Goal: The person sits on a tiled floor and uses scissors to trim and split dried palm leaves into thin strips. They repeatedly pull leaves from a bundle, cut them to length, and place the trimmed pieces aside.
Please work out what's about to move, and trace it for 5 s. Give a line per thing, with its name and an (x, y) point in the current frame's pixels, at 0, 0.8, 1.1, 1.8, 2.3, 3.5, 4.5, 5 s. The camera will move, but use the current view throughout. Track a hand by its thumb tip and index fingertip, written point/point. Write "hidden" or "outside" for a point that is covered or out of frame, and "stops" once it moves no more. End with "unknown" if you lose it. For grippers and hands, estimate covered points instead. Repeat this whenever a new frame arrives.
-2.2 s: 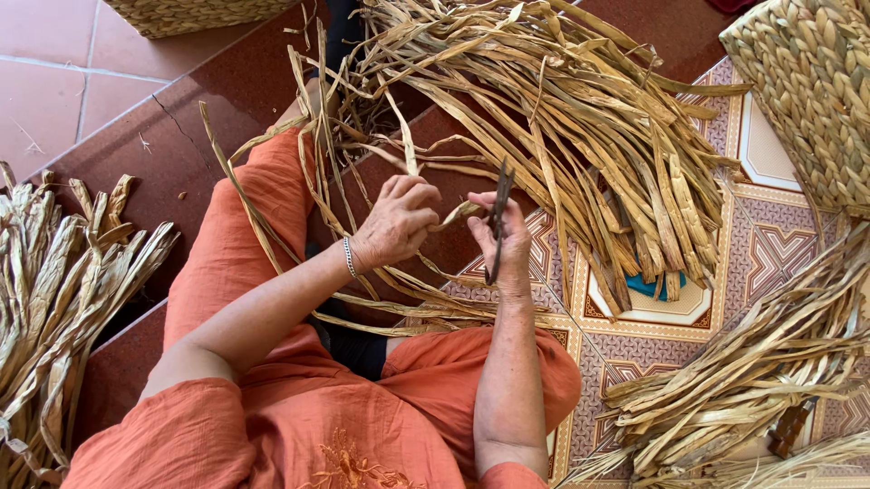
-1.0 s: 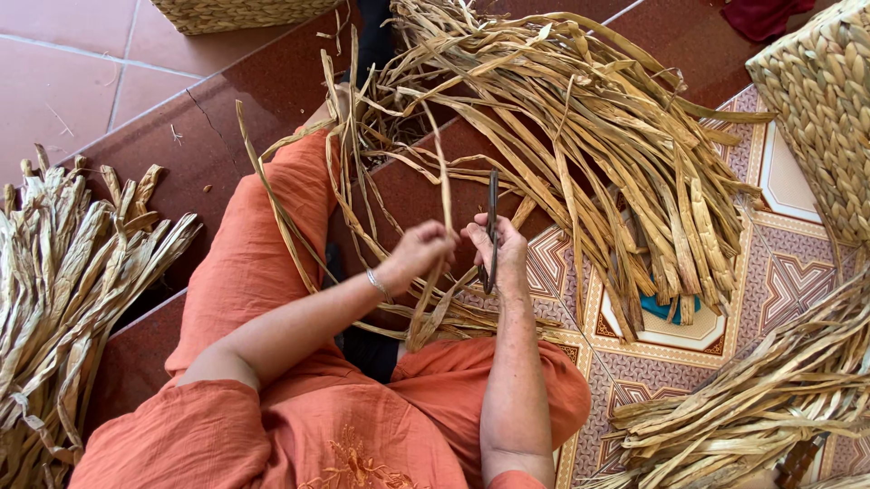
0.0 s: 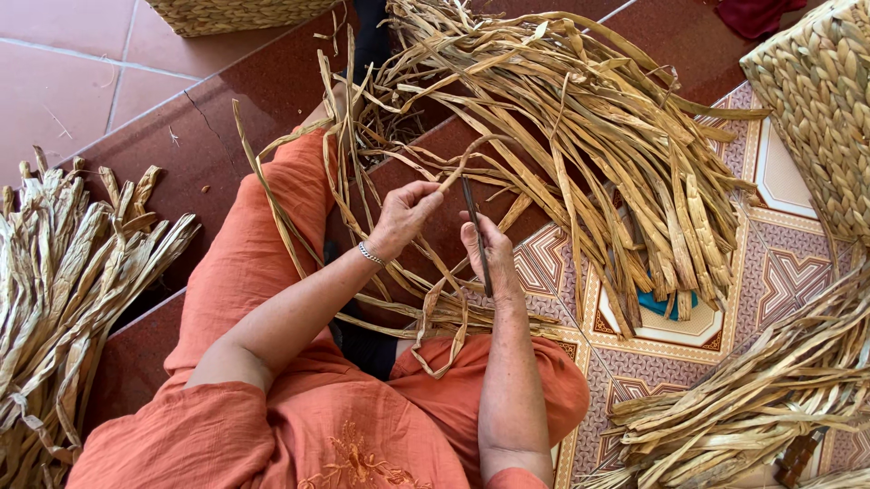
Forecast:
black metal scissors: (477, 234) (504, 236) (525, 243) (495, 240) (488, 249) (506, 250) (506, 246) (514, 243)
narrow tan dried leaf: (446, 183) (429, 286) (426, 295) (426, 295) hidden hidden hidden hidden
broad golden dried leaf: hidden hidden hidden hidden (404, 359) (474, 194) (483, 208) (483, 218)
left hand: (440, 196)/(445, 192) (365, 140)/(361, 119) (309, 71)/(301, 46) (461, 134)/(463, 127) (445, 183)/(431, 199) (491, 191)/(496, 190) (497, 208)/(495, 217) (496, 219)/(502, 226)
right hand: (464, 225)/(463, 217) (494, 225)/(496, 230) (503, 240)/(519, 240) (481, 244)/(497, 240) (469, 263)/(479, 247) (498, 236)/(499, 219) (501, 238)/(488, 234) (503, 227)/(497, 240)

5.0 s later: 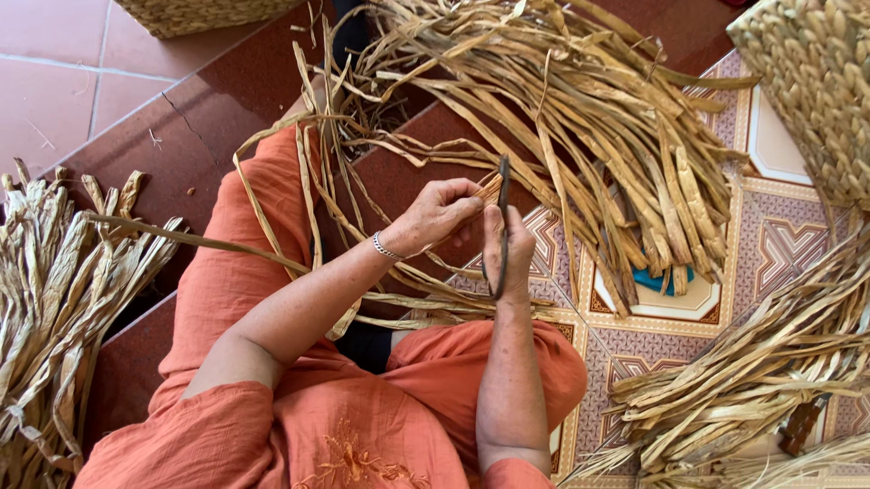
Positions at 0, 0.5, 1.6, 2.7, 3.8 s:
black metal scissors: (502, 224) (608, 251) (568, 263) hidden (566, 273)
broad golden dried leaf: (469, 201) (495, 250) (478, 271) (488, 279) (672, 263)
left hand: (482, 201)/(489, 208) (463, 251)/(455, 249) (443, 268)/(439, 262) (453, 295)/(458, 259) (530, 304)/(510, 308)
right hand: (490, 209)/(486, 223) (595, 234)/(591, 242) (565, 278)/(582, 259) (579, 244)/(563, 232) outside

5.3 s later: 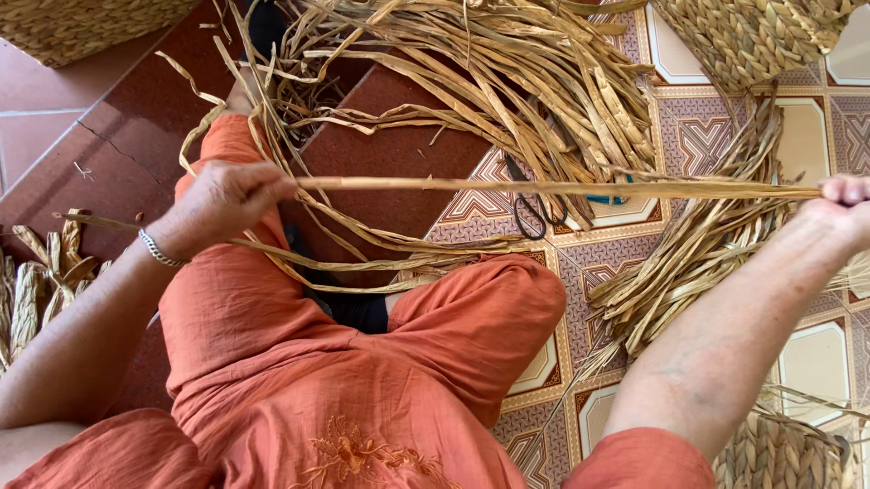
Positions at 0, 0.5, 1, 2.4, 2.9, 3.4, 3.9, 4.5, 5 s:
broad golden dried leaf: (544, 187) (667, 159) hidden hidden hidden hidden hidden hidden hidden
long tan dried leaf: hidden hidden hidden (448, 254) (451, 209) (453, 209) (470, 209) (506, 221) (475, 239)
left hand: (288, 189)/(287, 196) (318, 175)/(321, 161) (372, 202)/(373, 193) (429, 234)/(426, 228) (430, 219)/(433, 210) (440, 212)/(440, 208) (471, 214)/(474, 210) (501, 227)/(486, 241) (440, 248)/(424, 251)
right hand: outside outside outside (562, 224)/(565, 217) (520, 186)/(512, 183) (505, 187)/(497, 182) (497, 187)/(498, 189) (559, 194)/(545, 191) (600, 213)/(589, 208)

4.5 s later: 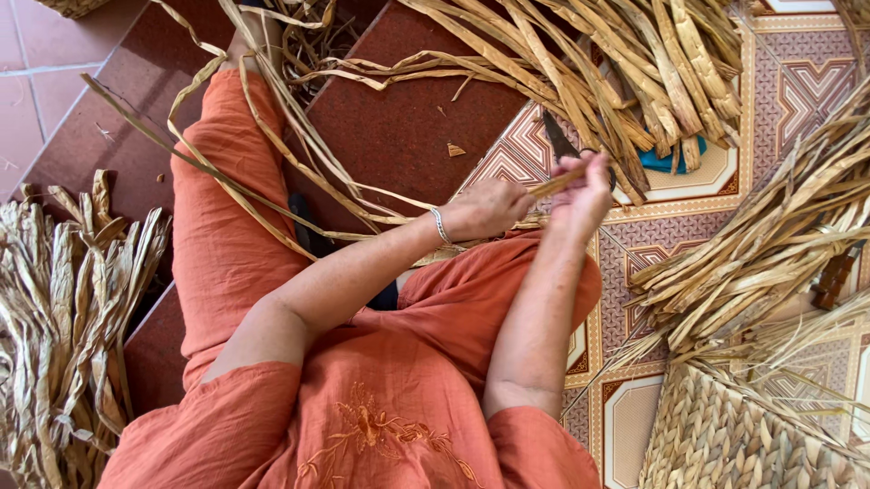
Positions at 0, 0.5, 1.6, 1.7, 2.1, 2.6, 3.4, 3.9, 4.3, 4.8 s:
long tan dried leaf: (537, 192) (501, 211) (464, 213) (458, 202) (479, 205) outside (753, 267) hidden hidden hidden
long olive-brown dried leaf: (245, 192) (245, 192) (245, 192) (245, 192) (245, 192) (245, 192) (245, 192) (252, 200) (221, 202) (252, 203)
left hand: (529, 199)/(512, 214) (455, 224)/(438, 226) (268, 237)/(268, 237) (259, 216)/(262, 215) (273, 159)/(277, 157) (483, 144)/(497, 139) (401, 223)/(404, 213) (384, 221)/(395, 207) (402, 170)/(396, 144) (424, 156)/(415, 126)
right hand: (606, 159)/(587, 156) (658, 182)/(644, 176) (681, 193)/(665, 186) (681, 190)/(664, 184) (685, 216)/(679, 218) (831, 405)/(836, 393) (688, 317)/(706, 319) (628, 214)/(633, 212) (520, 145)/(521, 146) (501, 148)/(500, 151)

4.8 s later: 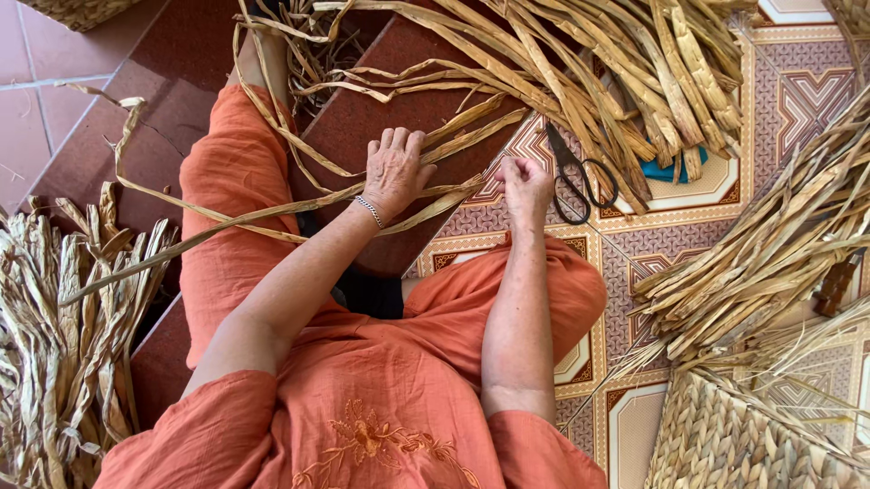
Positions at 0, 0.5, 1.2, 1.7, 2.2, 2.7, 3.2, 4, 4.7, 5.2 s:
long olive-brown dried leaf: (258, 215) (245, 216) (296, 238) (290, 234) (293, 227) (381, 226) (506, 224) (540, 297) (633, 215) (738, 252)
curly pale dried leaf: (252, 228) (221, 237) stops
left hand: (430, 168)/(421, 139) (433, 162)/(428, 157) (451, 186)/(455, 189) (516, 158)/(515, 162) (534, 173)/(523, 191) (504, 213)/(489, 215) (432, 253)/(413, 246) (353, 338)/(363, 321) (314, 192)/(311, 186) (406, 187)/(413, 172)
right hand: (506, 160)/(505, 162) (526, 144)/(525, 138) (530, 144)/(533, 145) (531, 140)/(525, 129) (572, 134)/(553, 135) (676, 130)/(661, 130) (865, 145)/(850, 140) outside outside unknown

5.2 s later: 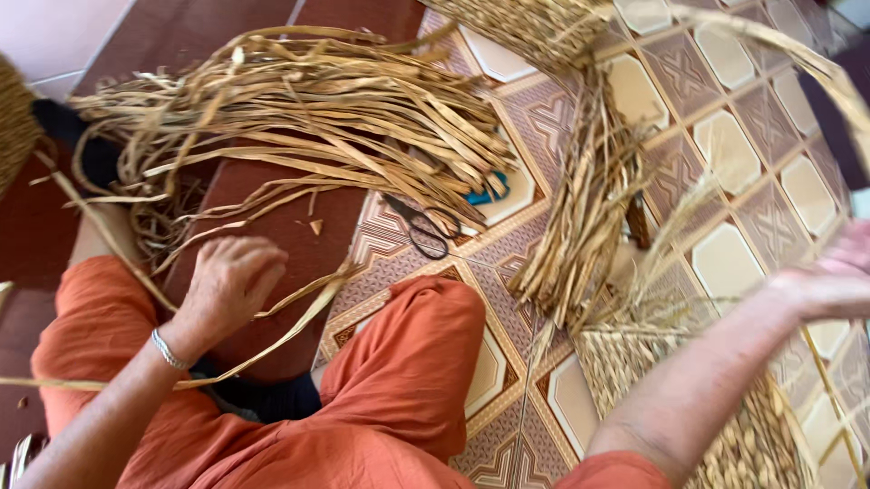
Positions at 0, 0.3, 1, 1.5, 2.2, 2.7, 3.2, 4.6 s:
long olive-brown dried leaf: (544, 222) (595, 218) (571, 217) (590, 223) (569, 201) (586, 190) hidden hidden
thin dried leaf strip: hidden hidden hidden hidden hidden hidden (586, 200) (390, 265)
left hand: (279, 269)/(280, 256) (293, 297)/(295, 288) (298, 319)/(300, 309) (299, 320)/(301, 311) (317, 309)/(314, 303) (306, 314)/(306, 308) (308, 316)/(308, 306) (321, 194)/(362, 197)

